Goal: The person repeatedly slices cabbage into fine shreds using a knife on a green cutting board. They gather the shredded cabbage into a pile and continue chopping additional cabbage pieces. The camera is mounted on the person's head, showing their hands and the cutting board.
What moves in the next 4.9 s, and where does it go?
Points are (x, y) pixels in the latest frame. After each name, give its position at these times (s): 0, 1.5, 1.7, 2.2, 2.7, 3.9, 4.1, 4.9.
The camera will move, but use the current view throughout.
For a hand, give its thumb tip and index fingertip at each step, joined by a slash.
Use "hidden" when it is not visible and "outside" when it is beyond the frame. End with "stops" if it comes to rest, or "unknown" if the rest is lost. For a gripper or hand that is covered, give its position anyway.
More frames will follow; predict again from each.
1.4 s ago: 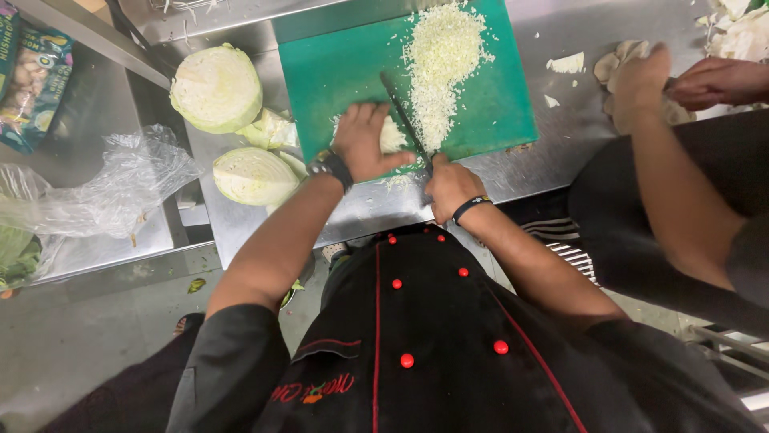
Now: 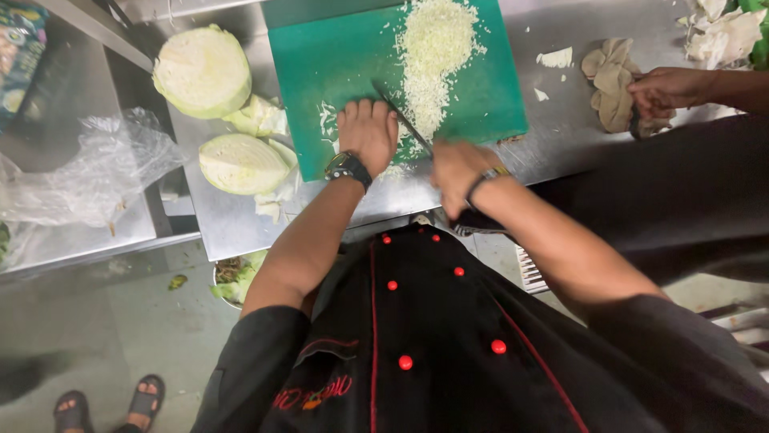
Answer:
long black-handled knife: (415, 132) (390, 125) (390, 97) (405, 135) (384, 127) (378, 132) (394, 141) (424, 102)
bunch of sliced cabbage strips: (387, 130) (378, 130) (384, 126) (384, 128) (387, 129) (378, 132) (377, 132) (369, 142)
left hand: (393, 117)/(385, 115) (388, 120)/(377, 110) (383, 119)/(378, 113) (387, 132)/(385, 123) (387, 134)/(385, 125) (377, 131)/(374, 121) (376, 130)/(373, 121) (388, 125)/(355, 97)
right hand: (450, 206)/(443, 166) (418, 205)/(420, 171) (425, 180)/(428, 144) (439, 210)/(432, 188) (428, 200)/(424, 164) (419, 197)/(421, 164) (425, 209)/(418, 189) (449, 177)/(454, 144)

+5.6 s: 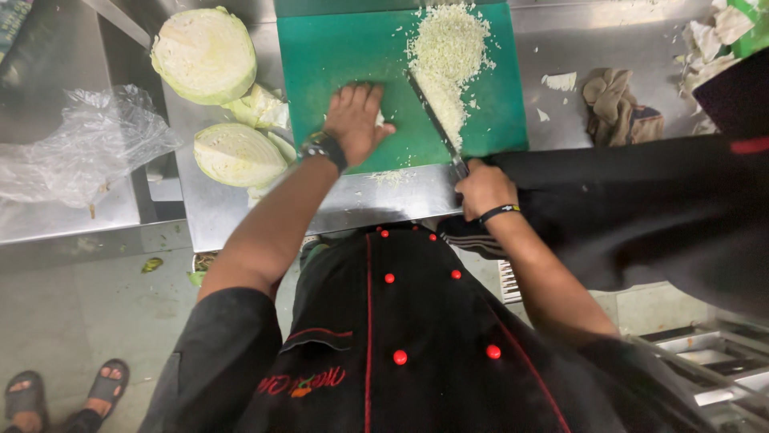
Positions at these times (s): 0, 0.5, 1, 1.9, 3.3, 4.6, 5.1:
long black-handled knife: (441, 131) (407, 140) (404, 116) (388, 125) (394, 142) (384, 132) (391, 141)
bunch of sliced cabbage strips: (377, 120) (392, 134) stops
left hand: (393, 131)/(380, 86) (401, 156)/(392, 98) (395, 149)/(393, 137) (387, 152)/(387, 143) (381, 151)/(381, 146) stops
right hand: (464, 203)/(470, 181) (430, 204)/(431, 164) (439, 204)/(436, 169) (421, 194)/(424, 171) (418, 197)/(419, 177) (416, 197)/(420, 172) (412, 201)/(414, 181)

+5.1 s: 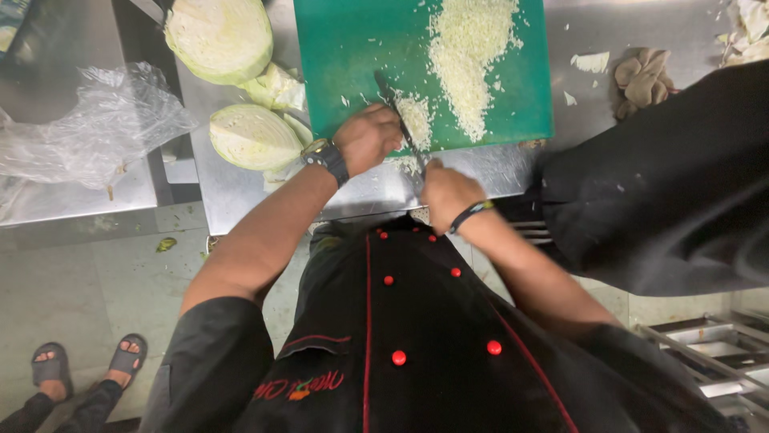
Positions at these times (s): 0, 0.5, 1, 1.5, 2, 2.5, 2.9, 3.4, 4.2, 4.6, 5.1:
long black-handled knife: (406, 132) (391, 120) (381, 118) (386, 134) (383, 123) (377, 116) (380, 130) (384, 127) (487, 93) (519, 120) (536, 109)
bunch of sliced cabbage strips: (411, 124) (398, 126) (399, 122) (399, 130) (400, 126) (398, 126) (396, 129) (407, 133) (406, 130) (468, 99) hidden
pile of finely chopped cabbage: (470, 48) (470, 48) (470, 48) (470, 48) (470, 48) (470, 48) (470, 48) (470, 48) (470, 48) (470, 48) (502, 20)
left hand: (395, 141)/(396, 140) (381, 146)/(380, 143) (382, 145)/(382, 144) (382, 153)/(381, 148) (377, 145)/(376, 145) (376, 145)/(375, 144) (356, 149)/(356, 116) (371, 151)/(373, 145) (421, 165)/(373, 93) (487, 123)/(429, 62) (517, 59)/(493, 1)
right hand: (426, 195)/(429, 174) (431, 209)/(427, 173) (419, 194)/(424, 169) (409, 189)/(413, 172) (410, 208)/(411, 177) (410, 198)/(415, 170) (412, 216)/(410, 176) (411, 206)/(415, 175) (473, 181)/(467, 170) (484, 189)/(487, 170) (495, 175)/(494, 164)

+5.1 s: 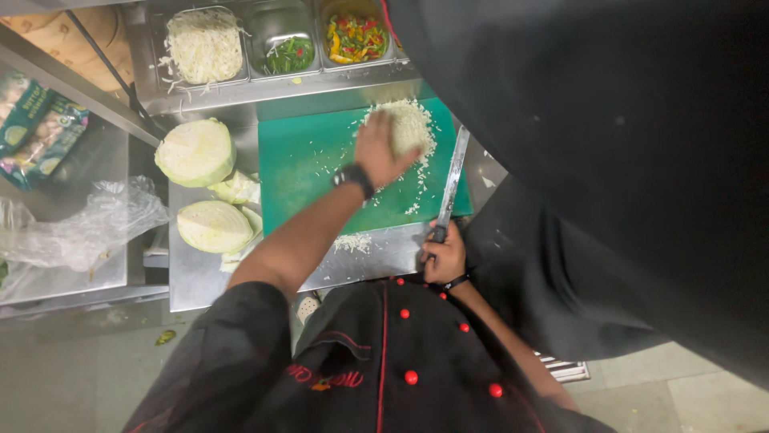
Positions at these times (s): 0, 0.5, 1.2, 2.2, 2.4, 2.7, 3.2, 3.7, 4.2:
long black-handled knife: (451, 190) (461, 191) (457, 188) (450, 194) (426, 197) (379, 194) (354, 209) (359, 207) (352, 199)
pile of finely chopped cabbage: (406, 130) (393, 138) stops
left hand: (417, 157)/(392, 120) (402, 185)/(404, 174) (334, 270)/(322, 255) (230, 313)/(242, 316) (320, 214)/(322, 223) (357, 230)/(353, 201) (350, 212)/(352, 212) (344, 214)/(347, 213) (343, 216)/(349, 213)
right hand: (429, 249)/(424, 239) (432, 249)/(435, 228) (432, 256)/(434, 232) (427, 259)/(432, 237) (421, 266)/(417, 254) (399, 265)/(393, 254) (381, 256)/(381, 233) (385, 276)/(383, 243) (379, 260)/(377, 234)

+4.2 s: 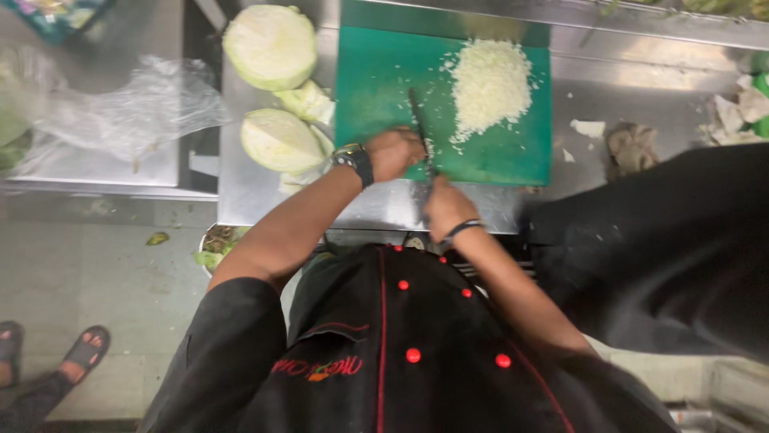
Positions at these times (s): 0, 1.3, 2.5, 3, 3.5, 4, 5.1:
long black-handled knife: (424, 142) (421, 155) (419, 167) (417, 164) (409, 152) (408, 146) (401, 147)
small cabbage wedge: (306, 102) (403, 152) (404, 151) (402, 152) (401, 155) (399, 152) (416, 154)
left hand: (413, 159)/(421, 157) (392, 156)/(401, 126) (393, 152)/(402, 142) (393, 152)/(401, 144) (394, 153)/(400, 146) stops
right hand: (437, 214)/(441, 187) (446, 224)/(451, 193) (443, 222)/(450, 207) (440, 225)/(445, 202) (438, 219)/(442, 199) (436, 218)/(442, 195) (428, 225)/(431, 193)

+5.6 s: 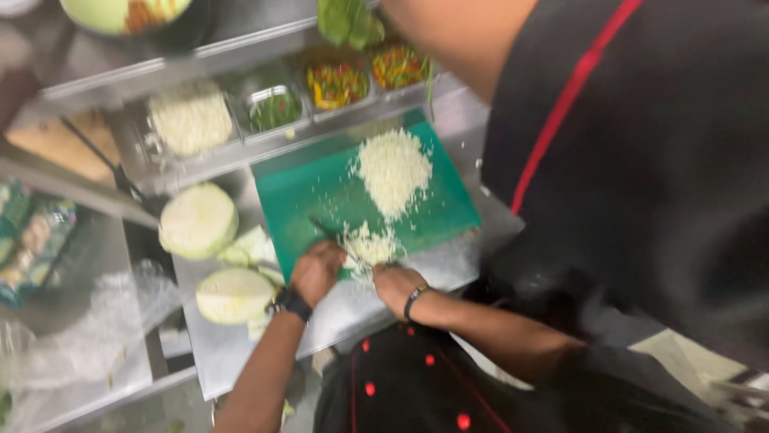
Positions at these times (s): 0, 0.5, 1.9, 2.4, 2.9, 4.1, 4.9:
long black-handled knife: (348, 250) (349, 255) (359, 269) (364, 265) (365, 251) (434, 232) (441, 233)
small cabbage wedge: (365, 249) (363, 246) (378, 261) (382, 261) (382, 258) (375, 249) (355, 254)
left hand: (338, 260)/(342, 261) (339, 255)/(340, 252) (352, 274)/(356, 274) (353, 273)/(355, 268) (352, 271)/(354, 268) (390, 269)/(377, 228) (403, 302)/(408, 286)
right hand: (401, 303)/(388, 279) (394, 294)/(385, 270) (398, 312)/(393, 300) (411, 323)/(399, 293) (389, 321)/(385, 311) (436, 298)/(430, 285) (442, 295)/(434, 280)

